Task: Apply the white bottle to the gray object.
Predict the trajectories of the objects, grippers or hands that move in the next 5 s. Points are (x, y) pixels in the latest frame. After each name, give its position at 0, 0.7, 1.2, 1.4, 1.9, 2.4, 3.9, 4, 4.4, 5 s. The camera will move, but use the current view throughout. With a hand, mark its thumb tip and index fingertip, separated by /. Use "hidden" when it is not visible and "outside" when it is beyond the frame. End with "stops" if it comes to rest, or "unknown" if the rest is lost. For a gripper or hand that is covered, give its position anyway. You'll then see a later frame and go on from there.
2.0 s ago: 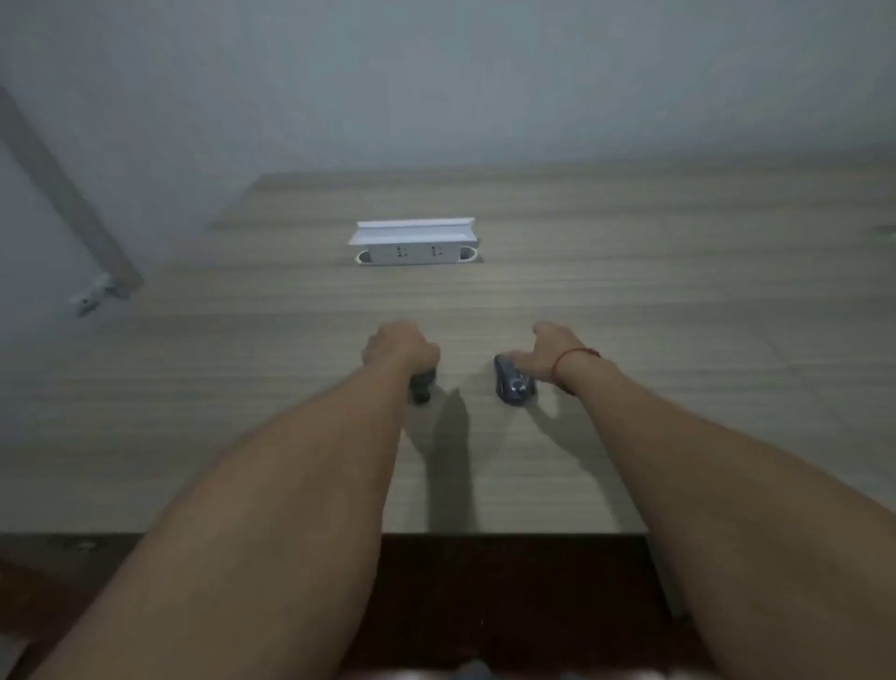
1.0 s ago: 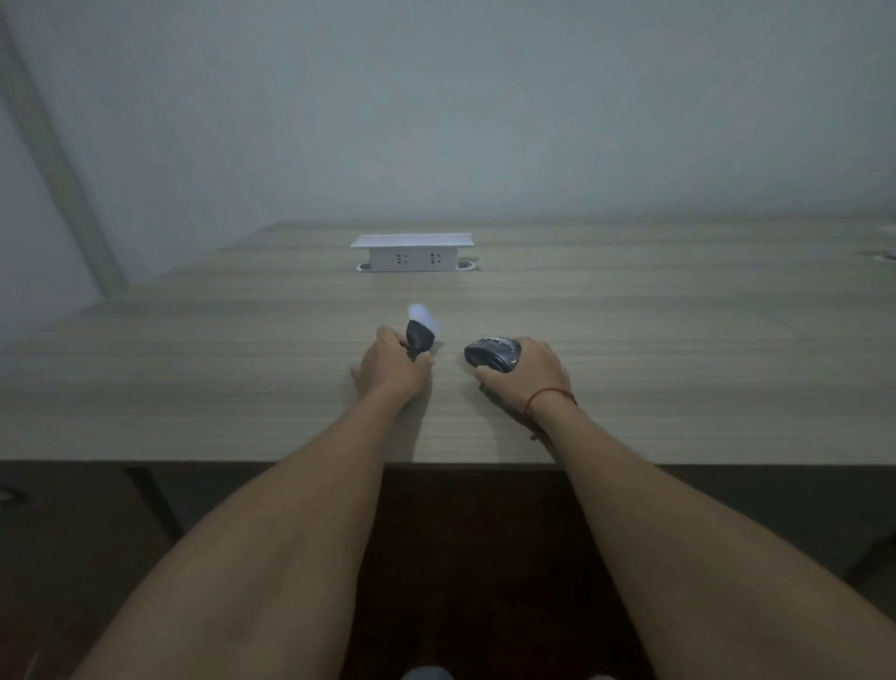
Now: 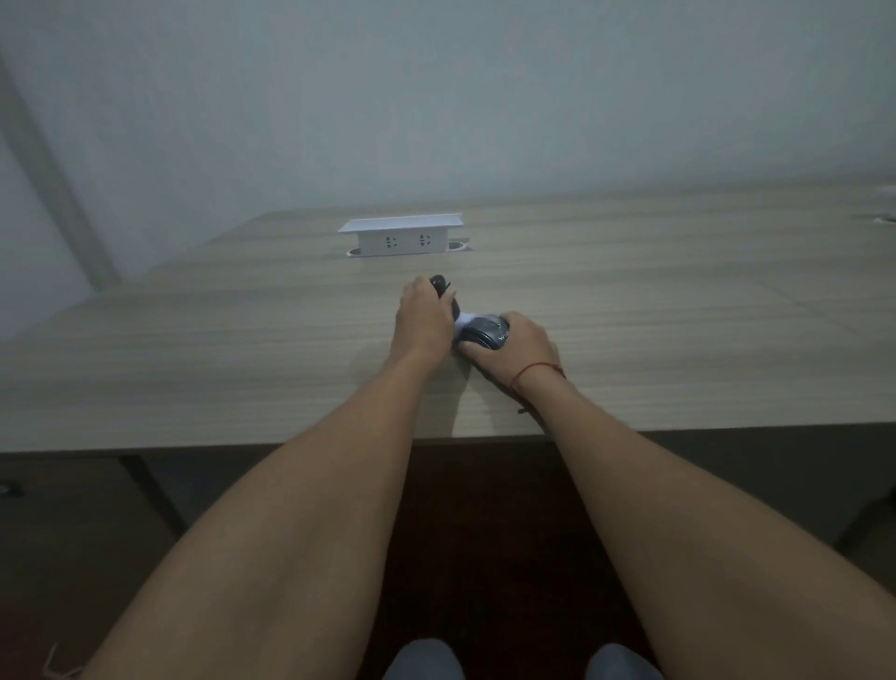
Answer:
black-handled brush with white bristles: (451, 304) (453, 304) (453, 306) (441, 312) (441, 310) (428, 319) (428, 300) (438, 301) (429, 311) (444, 317)
dark gray computer mouse: (484, 332) (485, 333) (487, 334) (483, 333) (481, 336) (474, 338) (468, 338) (470, 338) (467, 338) (485, 335)
left hand: (447, 284)/(434, 292) (450, 282)/(436, 286) (452, 286)/(441, 292) (434, 292)/(426, 297) (436, 288)/(425, 294) (424, 299)/(413, 304) (423, 280)/(414, 288) (431, 281)/(422, 287) (423, 294)/(415, 301) (438, 293)/(429, 305)
right hand: (459, 344)/(487, 332) (458, 349)/(486, 334) (455, 351)/(485, 327) (451, 350)/(484, 325) (461, 354)/(490, 321) (460, 355)/(483, 317) (475, 348)/(481, 313) (476, 346)/(482, 312) (478, 344)/(481, 313) (456, 354)/(497, 310)

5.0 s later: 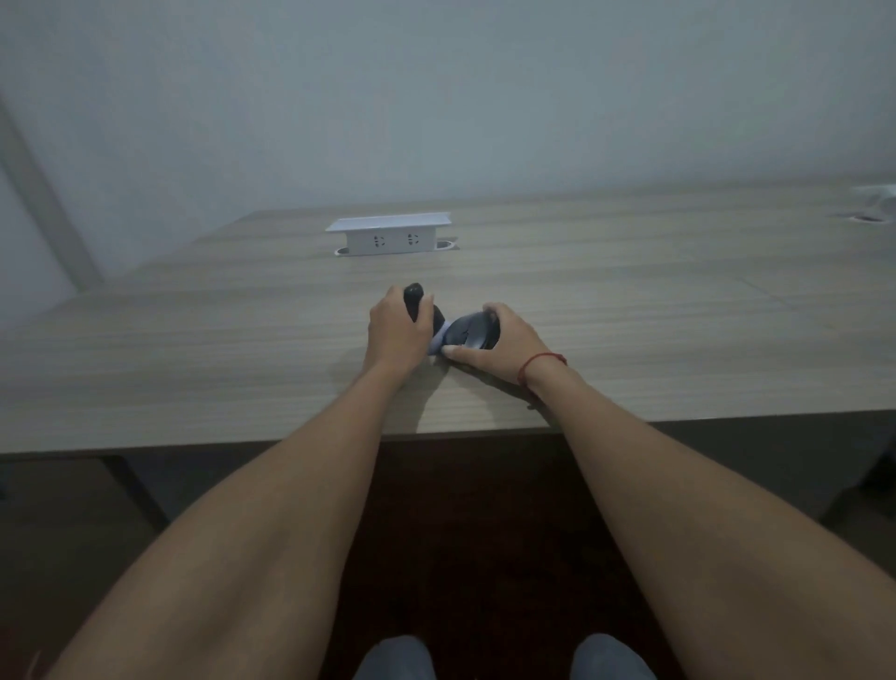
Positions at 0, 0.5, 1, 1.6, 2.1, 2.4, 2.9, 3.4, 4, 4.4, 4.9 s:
black-handled brush with white bristles: (431, 314) (428, 322) (430, 318) (441, 307) (447, 296) (436, 313) (436, 318) (441, 306) (437, 301) (439, 291) (442, 288)
left hand: (425, 291)/(417, 303) (424, 298)/(411, 306) (430, 296)/(418, 303) (438, 281)/(423, 291) (444, 273)/(432, 281) (433, 293)/(423, 299) (434, 298)/(420, 302) (439, 283)/(424, 291) (436, 280)/(420, 286) (434, 270)/(426, 279) (437, 263)/(427, 274)
right hand: (443, 351)/(484, 307) (442, 352)/(482, 308) (443, 354)/(482, 309) (434, 352)/(470, 314) (434, 348)/(473, 313) (445, 343)/(474, 326) (449, 354)/(479, 324) (456, 353)/(478, 320) stops

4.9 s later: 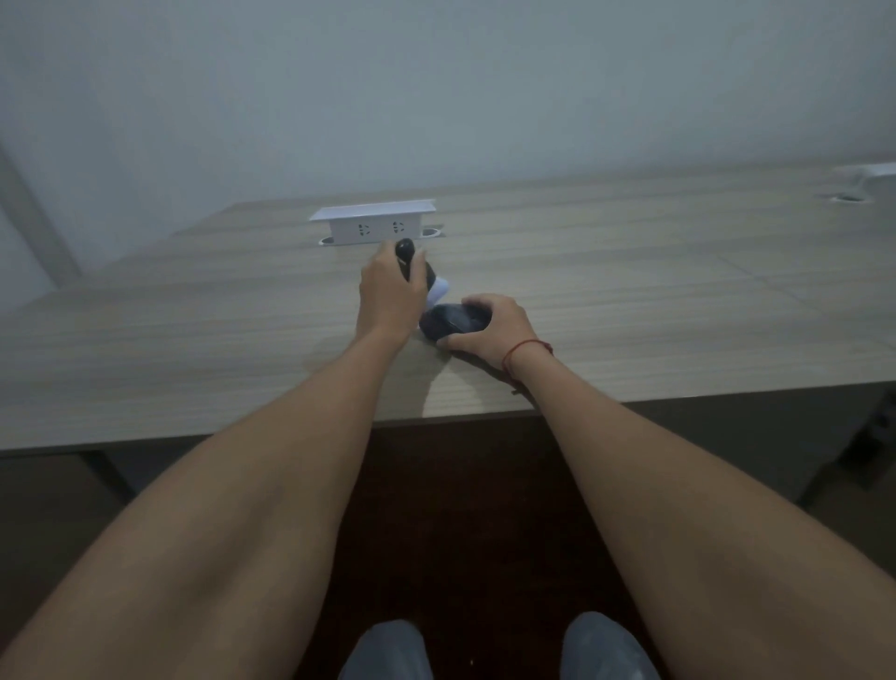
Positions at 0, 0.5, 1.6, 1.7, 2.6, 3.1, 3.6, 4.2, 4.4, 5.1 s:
black-handled brush with white bristles: (424, 273) (404, 301) (435, 295) (432, 298) (430, 302) (419, 277) (404, 286) (428, 293) (419, 303) (419, 292)
dark gray computer mouse: (456, 321) (458, 320) (476, 321) (475, 319) (472, 317) (456, 316) (453, 329) (465, 324) (462, 319) (463, 316)
left hand: (418, 248)/(409, 260) (400, 280)/(390, 287) (433, 272)/(422, 285) (428, 279)/(416, 287) (429, 280)/(418, 288) (411, 250)/(400, 262) (400, 262)/(390, 272) (424, 266)/(416, 275) (415, 277)/(401, 286) (415, 270)/(405, 278)
right hand: (439, 342)/(460, 301) (441, 317)/(466, 299) (466, 300)/(479, 300) (467, 299)/(480, 300) (467, 298)/(480, 299) (426, 338)/(461, 310) (452, 341)/(457, 305) (478, 294)/(490, 298) (432, 323)/(475, 314) (430, 327)/(471, 303)

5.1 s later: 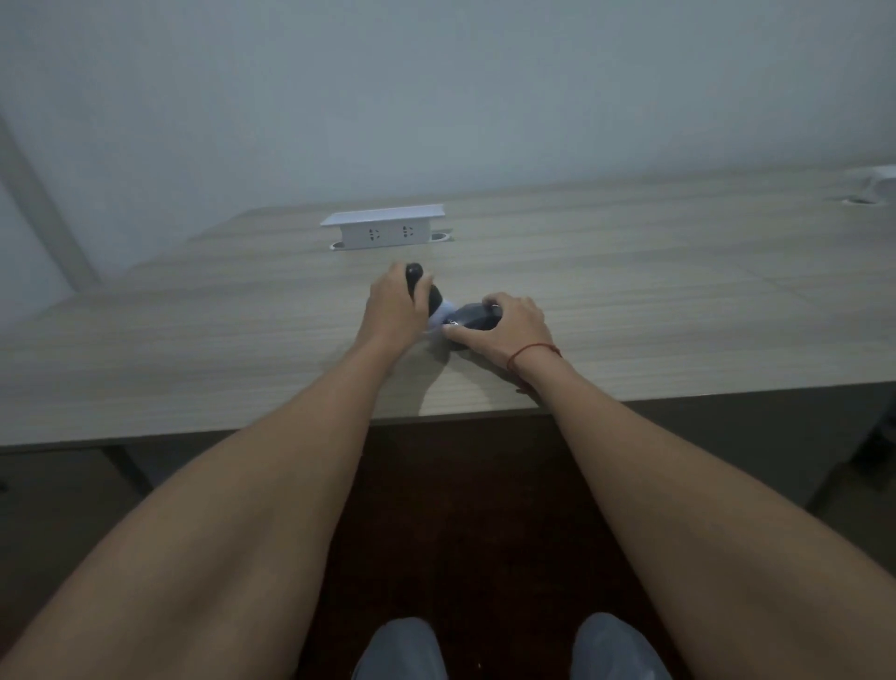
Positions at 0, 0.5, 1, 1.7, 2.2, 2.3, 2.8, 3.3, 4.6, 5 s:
black-handled brush with white bristles: (430, 294) (442, 303) (452, 303) (444, 311) (433, 315) (443, 302) (438, 315) (441, 296) (448, 295) (455, 297)
left hand: (427, 272)/(416, 280) (444, 277)/(430, 284) (456, 279)/(443, 281) (439, 282)/(431, 299) (429, 285)/(415, 296) (436, 271)/(427, 289) (434, 288)/(421, 299) (438, 269)/(427, 283) (441, 267)/(429, 279) (450, 273)/(436, 285)
right hand: (441, 328)/(480, 305) (445, 333)/(478, 314) (445, 336)/(500, 286) (475, 310)/(473, 330) (474, 308)/(478, 332) (472, 307)/(479, 333) (475, 308)/(476, 331) (476, 308)/(493, 296) (453, 337)/(501, 284) (453, 338)/(503, 285)

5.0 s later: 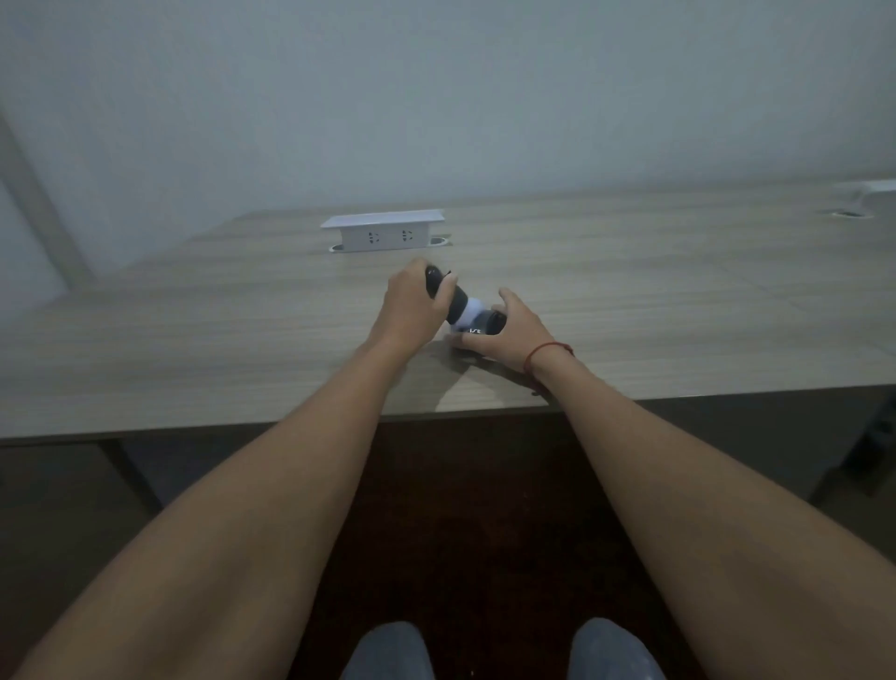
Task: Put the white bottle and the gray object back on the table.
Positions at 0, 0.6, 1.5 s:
black-handled brush with white bristles: (454, 297) (425, 329) (420, 294)
dark gray computer mouse: (484, 324) (477, 324) (477, 290)
left hand: (449, 273)/(436, 285) (412, 302)/(386, 318) (422, 298)/(419, 298)
right hand: (451, 338)/(501, 286) (454, 328)/(488, 293) (468, 291)/(476, 295)

